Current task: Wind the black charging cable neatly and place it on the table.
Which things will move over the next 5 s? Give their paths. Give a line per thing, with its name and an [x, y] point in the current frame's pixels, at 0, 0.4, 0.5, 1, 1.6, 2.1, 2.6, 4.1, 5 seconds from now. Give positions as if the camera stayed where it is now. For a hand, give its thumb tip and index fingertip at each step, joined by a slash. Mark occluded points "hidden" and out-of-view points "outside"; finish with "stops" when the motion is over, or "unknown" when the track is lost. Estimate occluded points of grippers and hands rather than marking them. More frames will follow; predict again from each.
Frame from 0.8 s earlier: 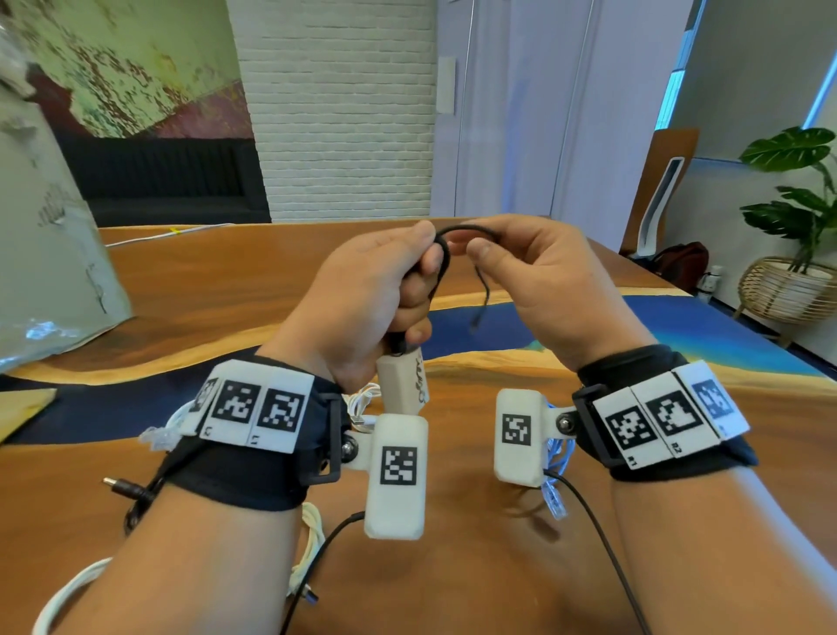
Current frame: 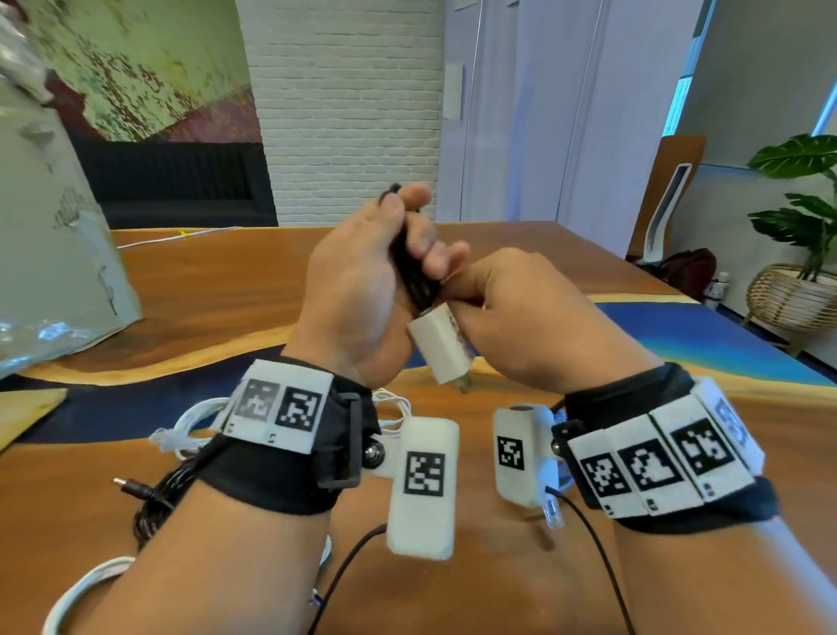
black charging cable with white plug adapter: [420, 285] [444, 271] [461, 319] [462, 310] [414, 298] [426, 289] [416, 290] [419, 295] [441, 263]
left hand: [400, 200]/[433, 199] [449, 269]/[463, 298] [468, 275]/[477, 325] [461, 229]/[436, 286] [389, 211]/[398, 263] [414, 204]/[417, 263] [384, 208]/[396, 257] [393, 222]/[413, 249] [385, 208]/[429, 220]
right hand: [439, 300]/[429, 327] [456, 309]/[466, 329] [474, 297]/[477, 311] [486, 247]/[471, 242] [425, 266]/[418, 264] [433, 267]/[441, 255] [479, 256]/[467, 247] [439, 289]/[425, 246] [458, 264]/[449, 252]

